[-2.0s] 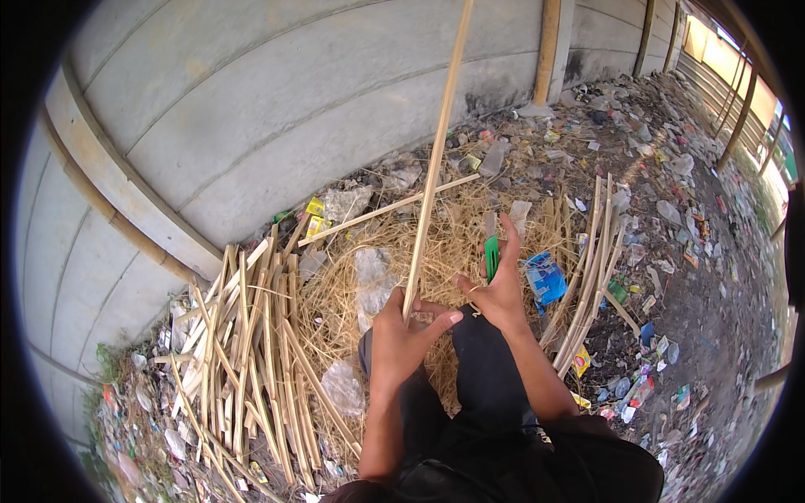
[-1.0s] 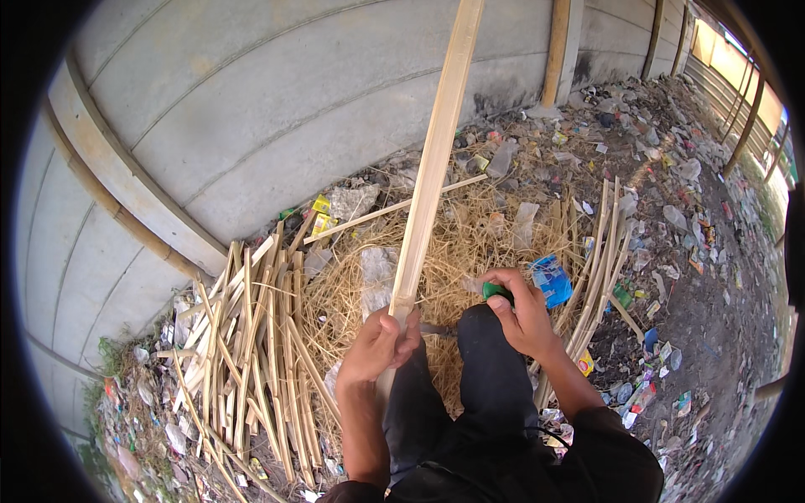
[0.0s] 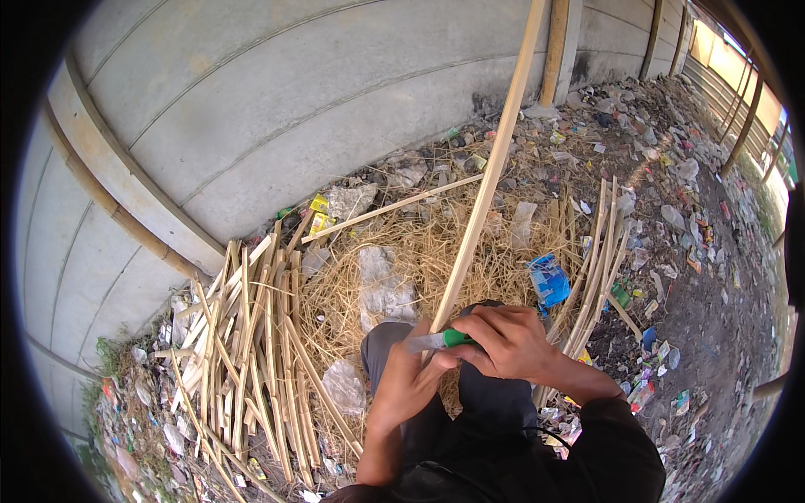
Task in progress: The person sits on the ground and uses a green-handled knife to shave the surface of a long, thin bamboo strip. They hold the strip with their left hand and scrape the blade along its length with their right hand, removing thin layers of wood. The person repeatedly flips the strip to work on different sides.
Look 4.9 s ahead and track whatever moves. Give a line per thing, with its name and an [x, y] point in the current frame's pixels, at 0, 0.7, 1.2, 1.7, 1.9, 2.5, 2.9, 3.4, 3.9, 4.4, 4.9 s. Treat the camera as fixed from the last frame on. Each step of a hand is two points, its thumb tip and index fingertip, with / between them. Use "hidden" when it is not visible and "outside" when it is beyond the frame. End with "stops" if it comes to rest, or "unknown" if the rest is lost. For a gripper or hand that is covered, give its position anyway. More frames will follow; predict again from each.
long thin bamboo strip: [477, 224] [460, 229] [454, 256] [433, 291] [452, 307] [410, 266] [432, 256] [426, 264] [432, 292] [430, 313] [417, 317]
green-handled knife: [448, 338] [441, 341] [469, 280] [459, 253] [504, 176] [446, 318] [423, 351] [430, 334] [461, 270] [494, 174] [480, 163]
left hand: [461, 355]/[452, 339] [454, 354]/[444, 334] [434, 371]/[430, 373] [415, 398]/[412, 403] [415, 421]/[411, 427] [392, 379]/[406, 388] [433, 361]/[415, 355] [435, 364]/[405, 368] [429, 388]/[402, 389] [419, 418]/[394, 418] [403, 428]/[381, 424]
right hand: [447, 355]/[456, 326] [442, 351]/[454, 324] [460, 297]/[474, 278] [457, 263]/[467, 249] [505, 184]/[510, 181] [443, 330]/[449, 313] [425, 361]/[430, 340] [428, 347]/[437, 325] [454, 279]/[467, 265] [489, 182]/[494, 179] [478, 168]/[483, 165]

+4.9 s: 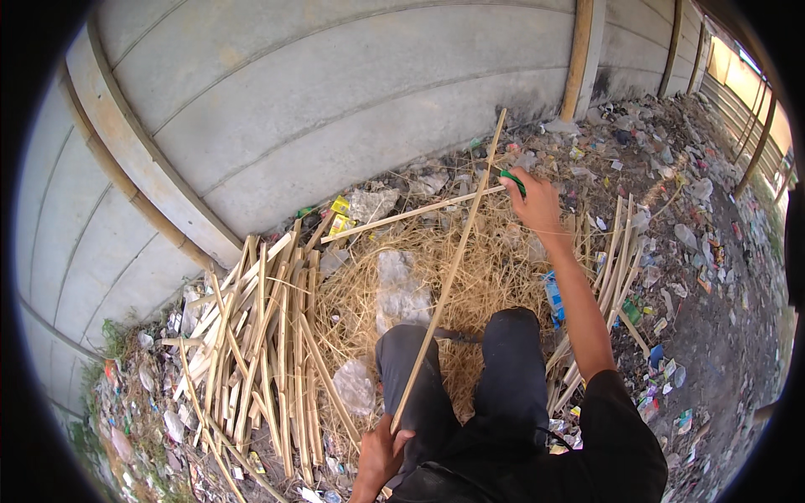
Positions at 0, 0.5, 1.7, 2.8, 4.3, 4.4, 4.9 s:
long thin bamboo strip: [435, 321] [434, 300] [443, 314] [481, 311] [397, 279] [402, 278] [466, 276]
green-handled knife: [504, 174] [516, 200] [491, 237] [552, 220] [521, 238] [522, 237] [568, 230]
left hand: [414, 429]/[392, 424] [388, 397]/[356, 371] [438, 343]/[434, 354] [443, 354]/[464, 386] [486, 255]/[460, 258] [489, 258]/[465, 263] [429, 296]/[425, 283]
right hand: [503, 179]/[507, 176] [512, 208]/[517, 201] [488, 248]/[495, 236] [535, 220]/[534, 212] [514, 249]/[516, 232] [510, 251]/[513, 240] [545, 242]/[549, 236]

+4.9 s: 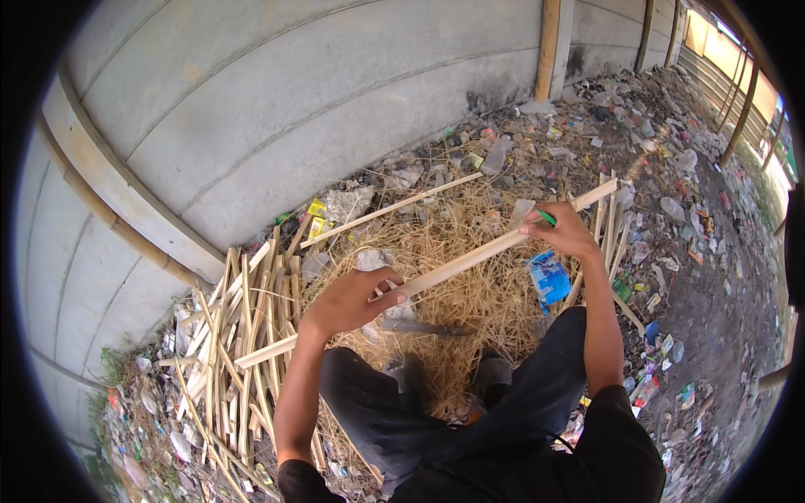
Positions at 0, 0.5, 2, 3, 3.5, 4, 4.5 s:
long thin bamboo strip: [440, 273] [448, 262] [475, 239] [465, 278] [465, 300] [427, 291] [463, 257]
green-handled knife: [545, 215] [546, 199] [461, 305] [487, 260] [519, 194] [494, 253] [455, 330]
left hand: [403, 297]/[398, 284] [396, 329]/[394, 327] [436, 336]/[438, 343] [423, 371]/[423, 379] [410, 411]/[413, 419] [395, 389]/[412, 399] [429, 350]/[437, 351]
right hand: [521, 229]/[526, 222] [523, 216]/[533, 198] [458, 317]/[470, 298] [477, 274]/[487, 261] [520, 194]/[525, 190] [550, 197]/[542, 206] [451, 345]/[458, 324]

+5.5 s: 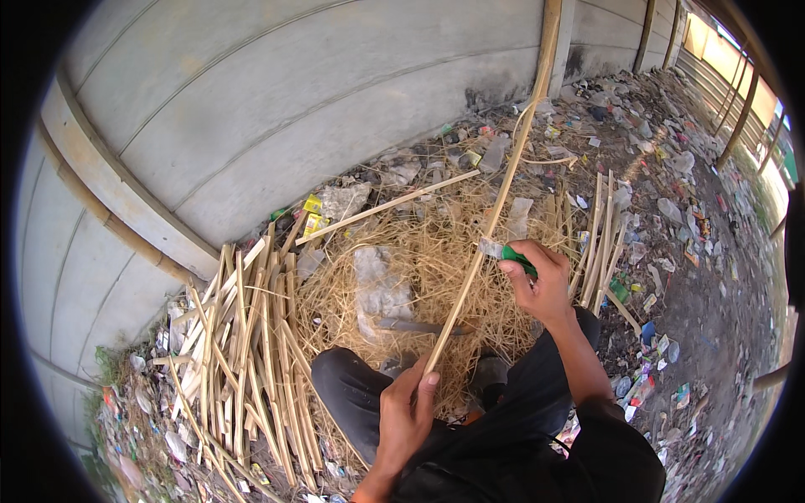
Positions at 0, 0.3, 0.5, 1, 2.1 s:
green-handled knife: [506, 253] [527, 213] [530, 216] [522, 223] [529, 185]
left hand: [433, 373]/[428, 353] [428, 390]/[424, 371] [427, 393]/[423, 375] [414, 404]/[411, 390] [385, 398]/[375, 375]
right hand: [496, 266]/[506, 252] [520, 222]/[525, 217] [521, 223]/[527, 220] [520, 228]/[525, 217] [523, 195]/[527, 183]

